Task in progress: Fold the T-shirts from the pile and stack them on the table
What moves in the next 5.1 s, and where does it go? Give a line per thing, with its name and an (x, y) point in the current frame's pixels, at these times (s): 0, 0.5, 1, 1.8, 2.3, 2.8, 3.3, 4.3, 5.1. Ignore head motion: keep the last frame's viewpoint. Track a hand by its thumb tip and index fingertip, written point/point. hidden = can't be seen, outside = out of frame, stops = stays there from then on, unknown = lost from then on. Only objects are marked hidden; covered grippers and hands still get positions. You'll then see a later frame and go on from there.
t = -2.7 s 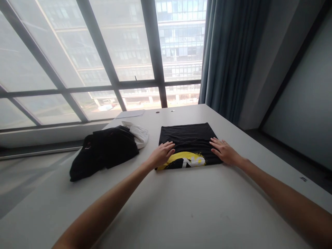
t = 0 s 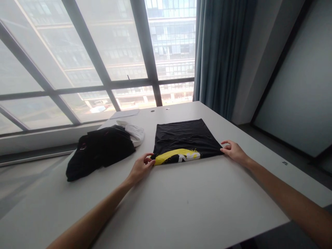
left hand: (156, 161)/(154, 156) (160, 147)/(162, 143) (165, 141)/(164, 138) (178, 146)/(179, 139) (174, 146)/(171, 141) (168, 148)/(166, 141) (153, 168)/(158, 158) (162, 141)/(161, 142) (176, 146)/(175, 139)
right hand: (220, 149)/(221, 145) (210, 141)/(209, 139) (200, 137)/(198, 134) (194, 140)/(194, 136) (196, 144)/(195, 137) (201, 141)/(199, 136) (218, 153)/(214, 147) (207, 131)/(208, 133) (191, 141)/(191, 135)

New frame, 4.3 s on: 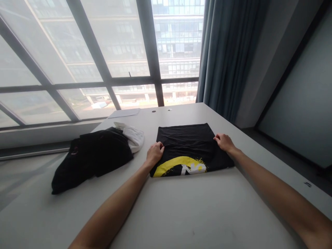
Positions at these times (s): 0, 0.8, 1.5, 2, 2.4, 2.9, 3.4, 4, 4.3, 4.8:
black T-shirt with yellow and white print: (188, 148) (188, 147) (189, 149) (190, 154) (192, 173) (192, 162) (189, 160) stops
left hand: (164, 147)/(163, 148) (180, 154)/(178, 146) (156, 176)/(164, 174) (153, 181)/(160, 180) (140, 209)/(143, 215) (154, 147)/(153, 149) (161, 148)/(157, 150) (182, 156)/(179, 148) (175, 155)/(170, 147) (178, 156)/(174, 146)
right hand: (214, 138)/(215, 140) (196, 149)/(196, 142) (226, 165)/(219, 166) (234, 169)/(224, 169) (253, 184)/(243, 183) (219, 137)/(215, 138) (209, 141)/(207, 141) (193, 151)/(193, 144) (204, 147)/(203, 141) (199, 151)/(199, 145)

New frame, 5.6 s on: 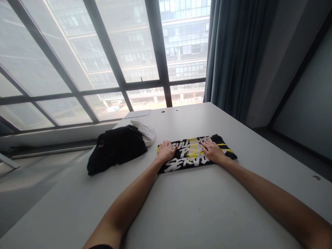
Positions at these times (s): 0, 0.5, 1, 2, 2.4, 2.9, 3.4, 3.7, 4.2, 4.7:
left hand: (176, 146)/(171, 141) (198, 156)/(193, 147) (193, 155)/(192, 147) (164, 140)/(164, 138) (163, 139)/(166, 138) (191, 150)/(189, 143) (183, 145)/(184, 138) (187, 149)/(186, 142) (195, 150)/(194, 140) (197, 155)/(197, 147)
right hand: (203, 147)/(202, 143) (213, 141)/(209, 137) (225, 137)/(219, 135) (214, 135)/(216, 137) (215, 134)/(216, 135) (194, 146)/(193, 140) (199, 143)/(198, 137) (199, 143)/(199, 137) (224, 133)/(223, 131) (211, 139)/(212, 135)

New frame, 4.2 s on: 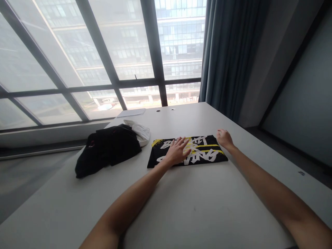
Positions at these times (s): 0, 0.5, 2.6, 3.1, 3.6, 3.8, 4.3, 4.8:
black T-shirt with yellow and white print: (187, 151) (187, 151) (180, 151) (175, 149) (170, 151) (169, 152) stops
left hand: (191, 150)/(189, 140) (192, 155)/(192, 147) (201, 143)/(199, 137) (180, 134)/(180, 127) (162, 147)/(162, 140) (160, 149)/(161, 142) (155, 152)/(158, 145) (156, 152)/(159, 145)
right hand: (218, 133)/(217, 131) (206, 138)/(207, 135) (210, 131)/(205, 134) (200, 137)/(197, 137) (183, 163)/(180, 146) (183, 165)/(179, 148) (186, 165)/(176, 154) (188, 165)/(177, 156)

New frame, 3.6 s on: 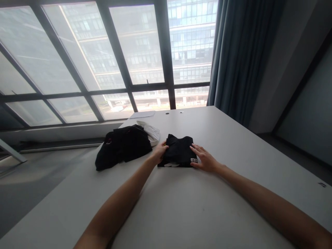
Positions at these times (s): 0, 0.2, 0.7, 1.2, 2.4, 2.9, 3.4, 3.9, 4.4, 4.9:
left hand: (171, 147)/(171, 140) (169, 149)/(171, 142) (165, 151)/(168, 145) (166, 151)/(168, 145) (173, 147)/(171, 141) (172, 147)/(170, 141) (173, 147)/(170, 141) (163, 142)/(162, 138) (164, 142)/(165, 143) (164, 143)/(164, 142)
right hand: (191, 164)/(189, 146) (192, 166)/(188, 149) (194, 166)/(185, 154) (197, 166)/(185, 156) (185, 145)/(186, 139) (196, 163)/(183, 157) (186, 149)/(182, 146) (184, 140)/(185, 137) (185, 141)/(186, 139) (186, 143)/(186, 139)

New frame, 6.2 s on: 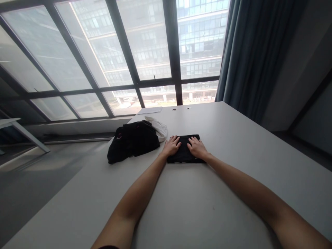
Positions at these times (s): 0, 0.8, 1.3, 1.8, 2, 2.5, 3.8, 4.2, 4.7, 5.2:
black T-shirt with yellow and white print: (185, 149) (185, 149) (185, 149) (186, 148) (188, 147) (210, 134) (223, 126) (228, 120) (234, 121) (234, 123)
left hand: (180, 143)/(180, 138) (189, 149)/(188, 141) (177, 139)/(177, 136) (161, 134)/(167, 132) (163, 134)/(165, 131) (165, 134)/(165, 130) (215, 137)/(218, 134) (223, 129)/(226, 129) (230, 132)/(231, 129) (198, 146)/(201, 147)
right hand: (188, 143)/(189, 138) (192, 140)/(191, 135) (191, 139)/(190, 134) (168, 163)/(164, 157) (171, 161)/(168, 157) (198, 144)/(194, 141) (243, 135)/(240, 134) (247, 127)/(245, 126) (254, 128)/(252, 126) (216, 140)/(214, 137)

